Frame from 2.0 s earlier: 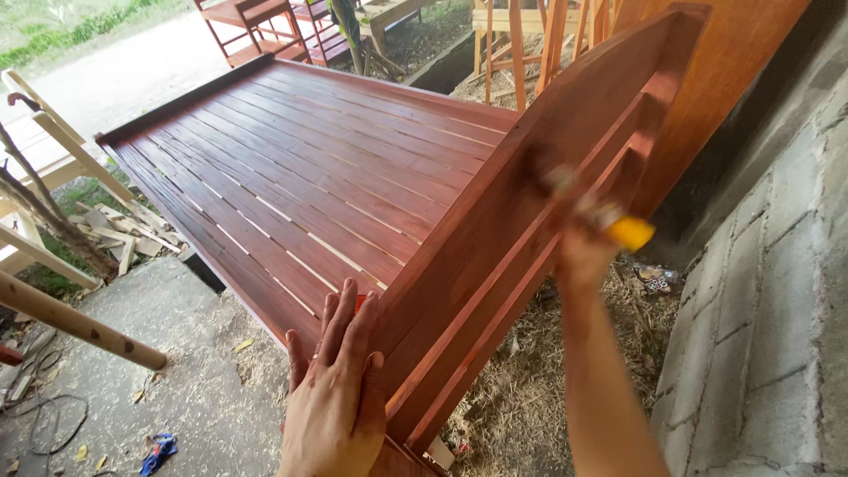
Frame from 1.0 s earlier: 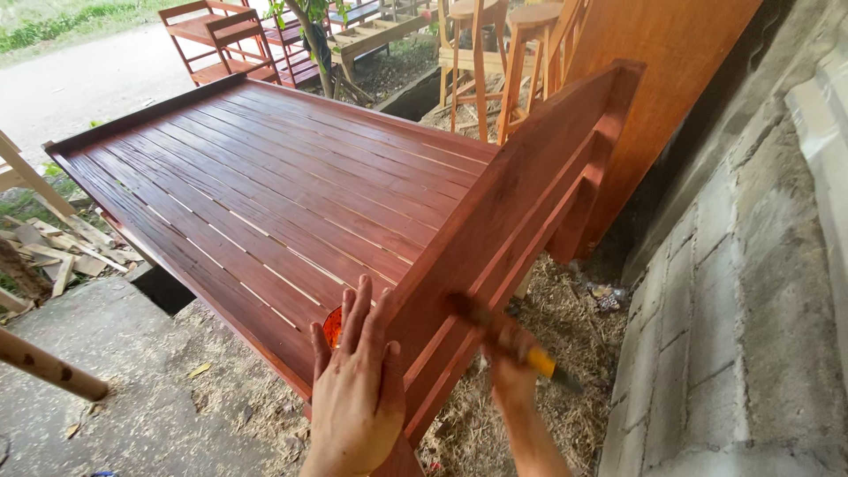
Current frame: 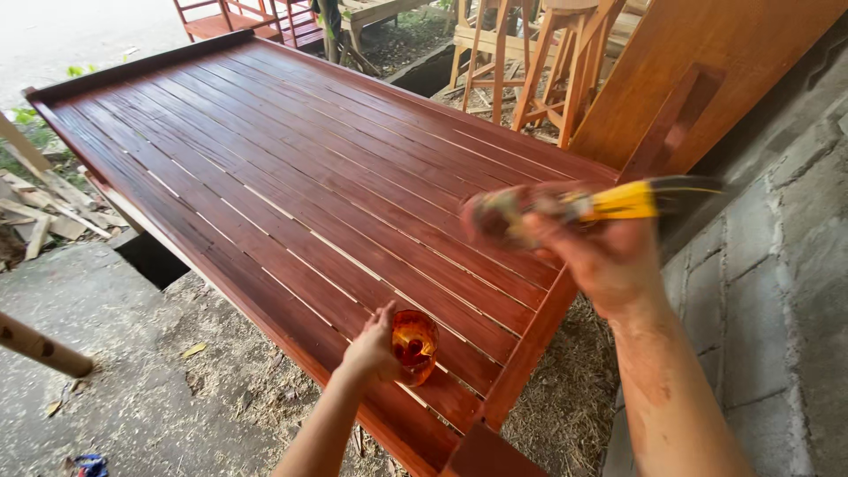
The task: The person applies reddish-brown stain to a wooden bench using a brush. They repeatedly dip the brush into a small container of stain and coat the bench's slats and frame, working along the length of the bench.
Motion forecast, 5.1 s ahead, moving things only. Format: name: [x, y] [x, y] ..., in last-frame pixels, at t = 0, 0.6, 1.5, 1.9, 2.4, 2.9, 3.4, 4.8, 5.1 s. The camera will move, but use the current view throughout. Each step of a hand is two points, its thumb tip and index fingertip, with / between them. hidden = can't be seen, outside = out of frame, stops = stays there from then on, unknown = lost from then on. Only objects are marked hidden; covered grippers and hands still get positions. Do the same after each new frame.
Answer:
yellow-handled brush with cloth-wrapped head: [576, 208] [438, 288] [474, 329] outside [774, 217] [674, 281] [601, 304] [624, 234] [610, 238]
small plastic cup of red stain: [411, 347] [430, 325] [475, 334] [683, 312] [601, 258] [409, 302] [428, 367] hidden hidden
left hand: [410, 382]/[393, 299] [437, 361]/[398, 266] [503, 400]/[432, 263] [759, 375]/[629, 160] [667, 281]/[529, 143] [433, 326]/[360, 258] [442, 396]/[407, 340] [496, 351]/[490, 290] [498, 340]/[497, 278]
right hand: [533, 213]/[536, 207] [409, 314]/[416, 287] [467, 363]/[450, 316] outside outside/[802, 206] [726, 281]/[672, 266] [639, 304]/[614, 296] [616, 223]/[628, 214] [593, 220]/[606, 207]

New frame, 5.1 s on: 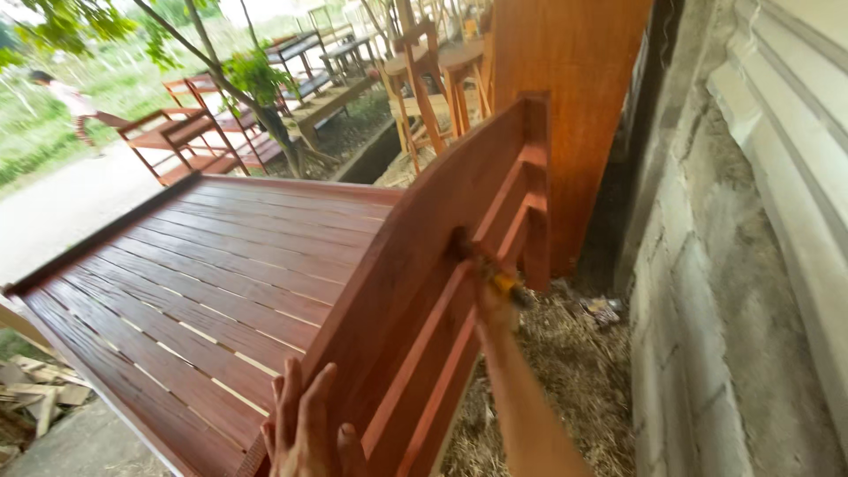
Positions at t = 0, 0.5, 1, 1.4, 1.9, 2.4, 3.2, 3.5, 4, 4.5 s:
yellow-handled brush with cloth-wrapped head: [490, 272] [475, 310] [524, 197] [459, 343] [495, 204] [416, 380] [459, 336] outside [442, 348] [468, 312]
left hand: [345, 432]/[326, 366] [375, 385]/[347, 319] [370, 322]/[338, 267] [337, 310]/[304, 258] [313, 316]/[284, 265] [262, 369]/[232, 318] [258, 376]/[226, 327] [236, 395]/[202, 348] [263, 399]/[228, 354] [329, 337]/[299, 293]
right hand: [465, 260]/[478, 243] [456, 305]/[449, 293] [505, 194]/[515, 187] [432, 342]/[440, 335] [474, 207]/[482, 189] [382, 388]/[374, 370] [435, 332]/[433, 325] outside/[352, 469] [417, 349]/[418, 334] [367, 413]/[359, 391]

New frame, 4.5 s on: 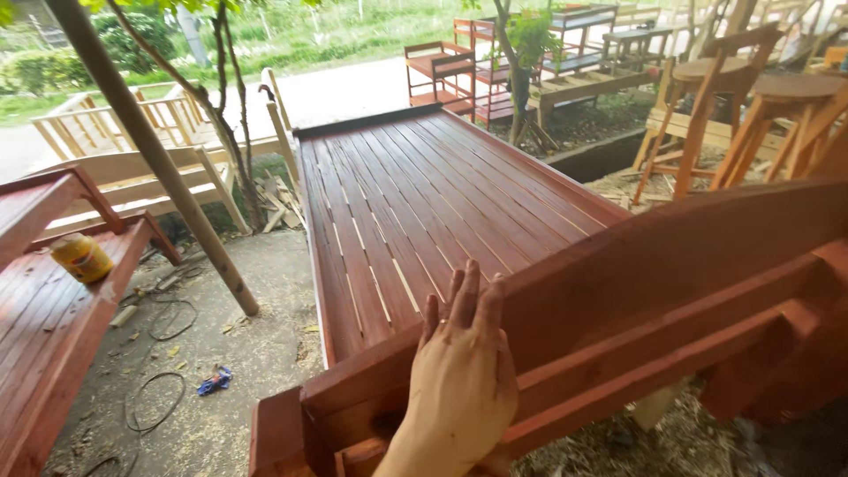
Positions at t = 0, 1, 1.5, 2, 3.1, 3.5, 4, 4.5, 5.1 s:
yellow-handled brush with cloth-wrapped head: [634, 399] [728, 374] [685, 393] [648, 402] [798, 310] [726, 338] [709, 362] [729, 370] [758, 336]
left hand: [493, 335]/[490, 276] [567, 350]/[588, 289] [581, 340]/[599, 280] [580, 341]/[599, 286] [586, 348]/[605, 305] [621, 349]/[638, 303] [668, 368]/[688, 320] [670, 361]/[686, 325] [655, 363]/[678, 320]
right hand: [471, 410]/[475, 386] [719, 357]/[738, 352] [675, 375]/[686, 363] [625, 378]/[637, 369] [794, 295]/[817, 291] [733, 317]/[748, 311] [721, 339]/[731, 332] [724, 339]/[733, 333] [749, 306]/[772, 295]

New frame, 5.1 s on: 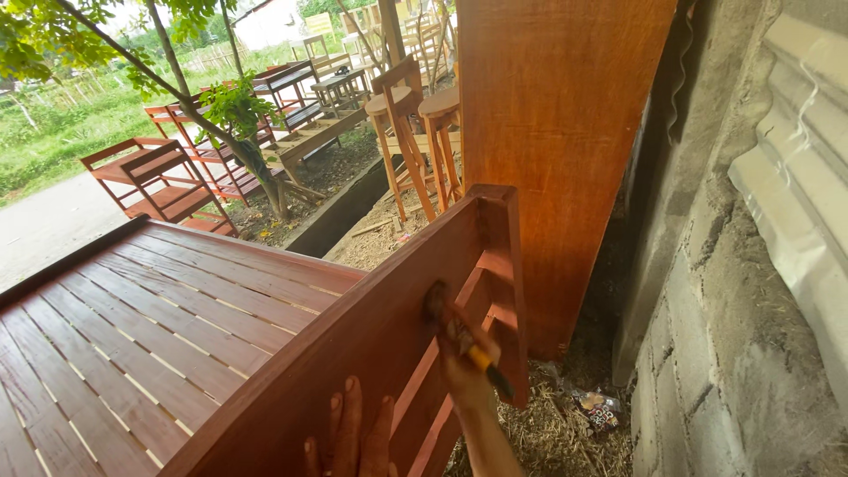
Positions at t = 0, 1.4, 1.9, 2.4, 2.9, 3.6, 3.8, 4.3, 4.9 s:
yellow-handled brush with cloth-wrapped head: [466, 342] [497, 240] [486, 289] [474, 341] [456, 353] [435, 417] [464, 368] [452, 443] [493, 280]
left hand: [389, 451]/[387, 391] [349, 454]/[341, 396] outside/[206, 473] outside/[180, 465] outside outside [328, 409]/[307, 318] [328, 372]/[302, 294] [177, 433]/[149, 336]
right hand: [449, 320]/[459, 300] [471, 231]/[480, 214] outside [439, 339]/[448, 315] [431, 347]/[443, 337] [396, 420]/[413, 400] [432, 359]/[456, 353] [411, 440]/[429, 414] [458, 272]/[480, 265]

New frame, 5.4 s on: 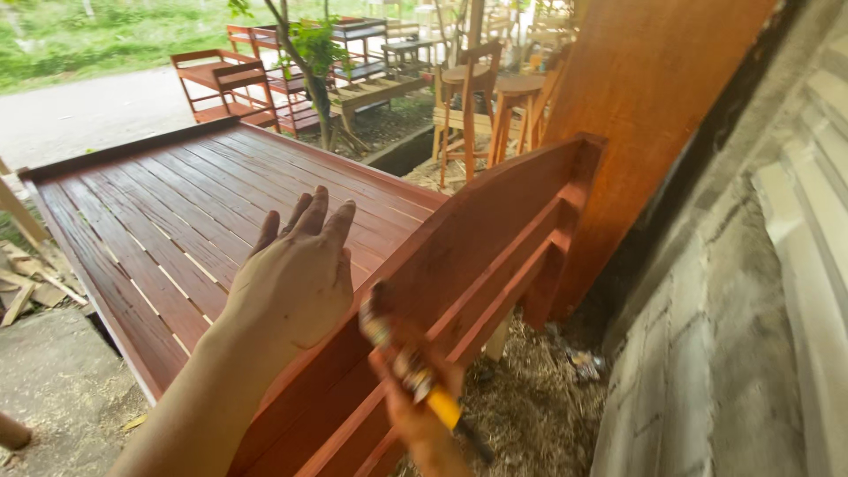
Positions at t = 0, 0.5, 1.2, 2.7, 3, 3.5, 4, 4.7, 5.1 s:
yellow-handled brush with cloth-wrapped head: [419, 376] [460, 321] [573, 189] [503, 297] [413, 473] [482, 308] [529, 250] outside outside
small plastic cup of red stain: hidden hidden hidden [247, 472] [247, 472] [247, 472] [247, 472] outside outside
left hand: [336, 252]/[339, 201] [364, 274]/[372, 220] [399, 224]/[405, 182] [358, 272]/[372, 225] [323, 336]/[345, 279] [300, 338]/[316, 285] [296, 341]/[315, 295] outside/[352, 438] outside
right hand: [377, 357]/[395, 331] [423, 315]/[438, 291] [556, 166]/[575, 170] [466, 283]/[486, 274] [358, 457]/[378, 452] [443, 328]/[461, 306] [485, 277]/[506, 257] [294, 462]/outside outside

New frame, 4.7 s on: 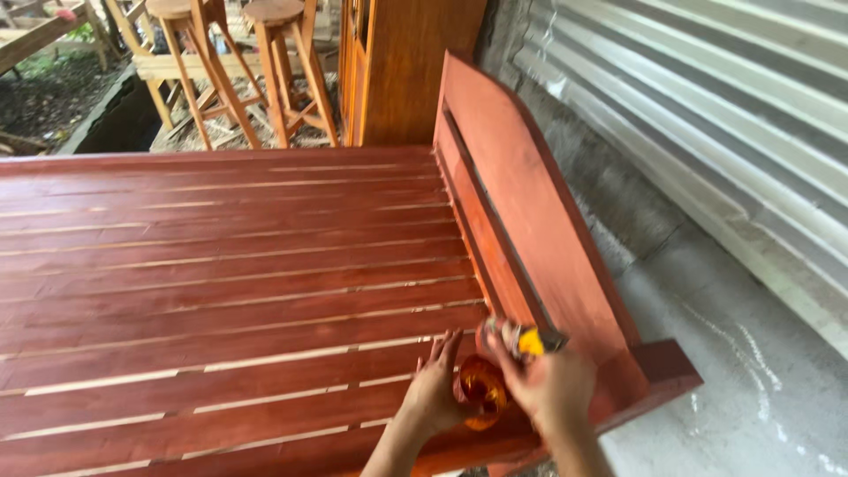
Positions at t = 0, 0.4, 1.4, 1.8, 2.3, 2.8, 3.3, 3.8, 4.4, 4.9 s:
yellow-handled brush with cloth-wrapped head: [519, 338] [521, 369] [492, 401] [478, 404] [567, 475] outside outside [539, 247] [576, 340] [561, 281]
small plastic cup of red stain: [481, 391] [480, 408] [472, 394] [472, 395] [482, 374] [533, 374] [514, 368] [446, 322] [453, 304] [464, 311]
left hand: [482, 414]/[457, 328] [487, 452]/[468, 366] [489, 431]/[485, 353] [484, 423]/[478, 353] [500, 415]/[483, 332] [542, 424]/[532, 344] [527, 408]/[511, 330] [465, 350]/[439, 289] [471, 340]/[445, 271] [484, 346]/[461, 279]
right hand: [489, 339]/[507, 333] [494, 359]/[515, 339] [478, 400]/[495, 382] [462, 400]/[481, 382] [555, 462]/[575, 441] outside [637, 462]/[659, 454] [532, 242]/[537, 223] [574, 324]/[587, 310] [562, 272]/[567, 254]

